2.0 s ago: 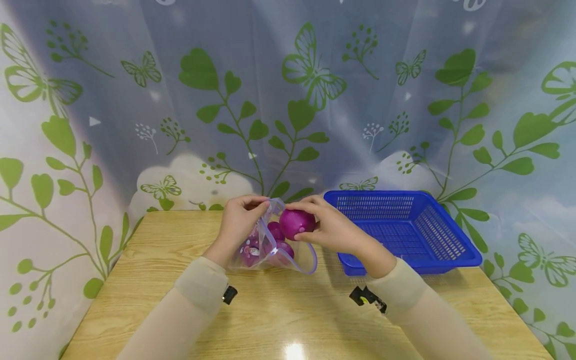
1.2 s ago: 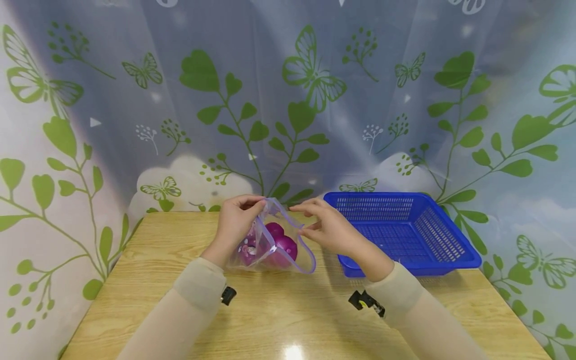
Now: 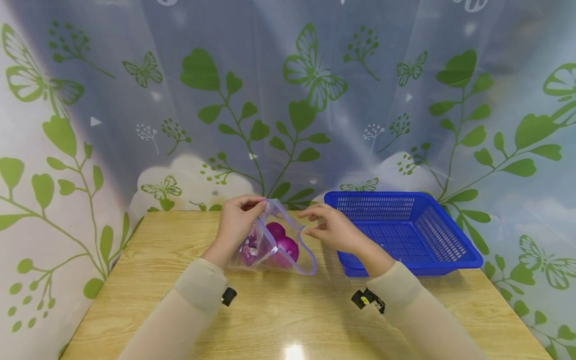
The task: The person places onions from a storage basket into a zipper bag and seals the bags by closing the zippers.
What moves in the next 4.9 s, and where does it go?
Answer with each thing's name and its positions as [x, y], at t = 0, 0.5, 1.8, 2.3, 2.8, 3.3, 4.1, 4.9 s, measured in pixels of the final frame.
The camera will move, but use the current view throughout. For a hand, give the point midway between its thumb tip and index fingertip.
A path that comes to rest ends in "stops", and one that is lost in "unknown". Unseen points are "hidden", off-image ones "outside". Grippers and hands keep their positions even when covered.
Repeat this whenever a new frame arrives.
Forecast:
purple onion: [286, 251] [286, 251] [286, 251] [286, 251] [286, 251] [286, 251] [259, 238] [261, 224]
clear patterned zipper bag with onions: [270, 243] [270, 243] [269, 244] [265, 241] [262, 241] [260, 242] [259, 238] [263, 230]
left hand: [268, 200] [267, 201] [263, 209] [257, 236] [266, 264] [251, 258] [225, 243] [218, 222]
right hand: [301, 223] [299, 226] [297, 223] [297, 218] [298, 218] [301, 217] [313, 211] [320, 199]

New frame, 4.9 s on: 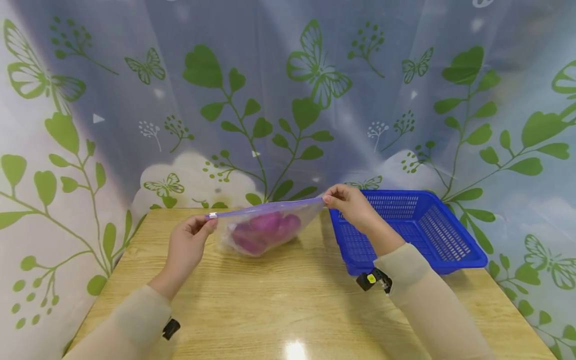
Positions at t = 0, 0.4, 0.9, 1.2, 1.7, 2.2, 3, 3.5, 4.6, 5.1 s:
purple onion: [265, 223] [267, 216] [268, 213] [269, 213] [270, 212] [269, 214] [262, 221] hidden hidden hidden
clear patterned zipper bag with onions: [265, 228] [268, 223] [269, 221] [271, 220] [273, 218] [274, 219] [273, 224] [273, 227] [278, 227] [278, 230]
left hand: [221, 220] [223, 208] [226, 204] [228, 203] [232, 201] [234, 203] [235, 205] [237, 208] [240, 210] [241, 212]
right hand: [323, 198] [325, 192] [325, 189] [328, 188] [330, 187] [330, 189] [308, 189] [279, 192] [238, 201] [241, 207]

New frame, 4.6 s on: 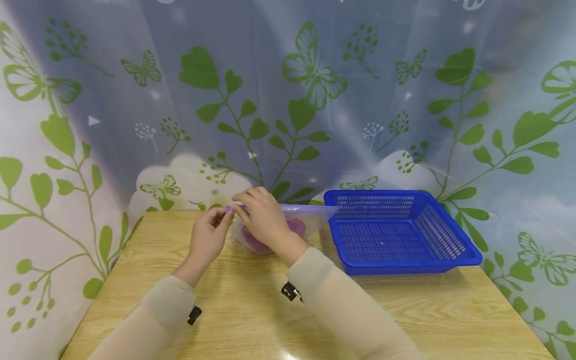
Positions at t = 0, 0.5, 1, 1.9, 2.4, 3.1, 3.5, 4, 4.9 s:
left hand: [237, 211] [238, 213] [238, 216] [236, 216] [232, 216] [231, 217] [228, 219] stops
right hand: [235, 202] [237, 208] [239, 210] [241, 212] [248, 210] [262, 209] [273, 209] [290, 207] [298, 206]

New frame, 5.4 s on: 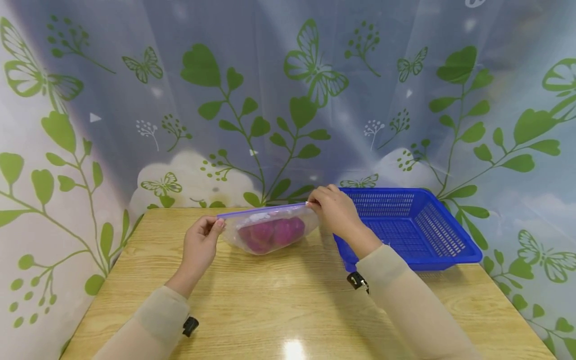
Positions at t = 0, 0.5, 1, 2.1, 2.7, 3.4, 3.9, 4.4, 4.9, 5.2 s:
clear patterned zipper bag with onions: [269, 230] [271, 230] [272, 230] [272, 232] [271, 235] [272, 242] [272, 241] [273, 235] stops
left hand: [227, 219] [227, 219] [226, 220] [232, 218] [246, 212] [256, 225] [259, 220] [262, 215] stops
right hand: [307, 203] [316, 202] [322, 204] [315, 209] [290, 204] [282, 219] stops

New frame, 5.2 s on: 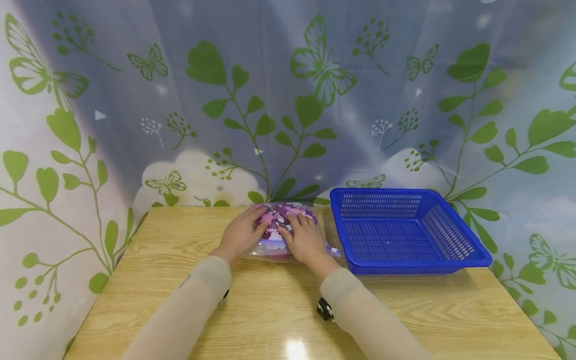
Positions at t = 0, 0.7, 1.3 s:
left hand: [268, 214] [273, 227] [276, 234]
right hand: [285, 219] [288, 229] [290, 232]

